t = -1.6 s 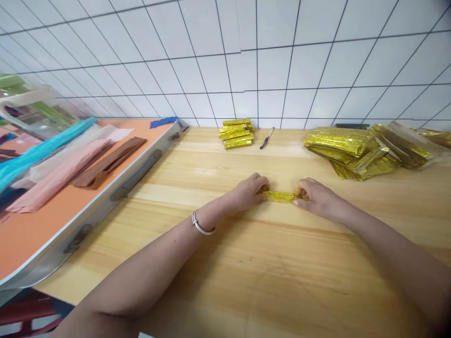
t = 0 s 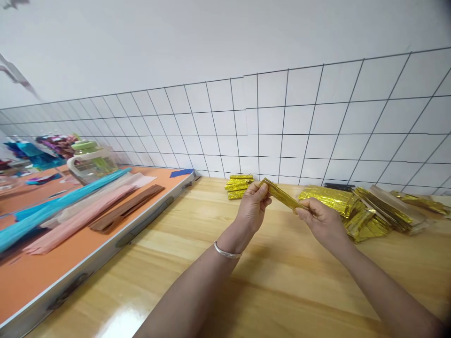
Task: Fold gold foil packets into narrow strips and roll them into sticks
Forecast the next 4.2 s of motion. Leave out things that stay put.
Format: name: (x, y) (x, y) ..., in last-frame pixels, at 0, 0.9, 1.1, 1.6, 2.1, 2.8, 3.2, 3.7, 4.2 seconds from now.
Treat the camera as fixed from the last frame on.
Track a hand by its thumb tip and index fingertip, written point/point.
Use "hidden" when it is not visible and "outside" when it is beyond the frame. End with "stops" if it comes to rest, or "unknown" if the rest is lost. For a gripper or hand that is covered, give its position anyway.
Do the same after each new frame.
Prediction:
folded gold foil strip: (283, 196) (289, 204) (291, 208) (303, 221) (308, 221) (291, 201) (293, 198) (296, 208) (291, 213)
left hand: (269, 185)/(267, 187) (276, 199)/(275, 195) (284, 214)/(279, 213) (307, 232)/(305, 233) (317, 231)/(309, 234) (278, 200)/(273, 197) (274, 196)/(271, 192) (279, 204)/(284, 206) (280, 207)/(283, 212)
right hand: (299, 210)/(297, 211) (305, 211)/(300, 208) (310, 205)/(306, 195) (316, 201)/(315, 183) (315, 201)/(304, 205) (313, 206)/(316, 213) (316, 204)/(313, 204) (308, 209)/(308, 201) (298, 215)/(302, 220)

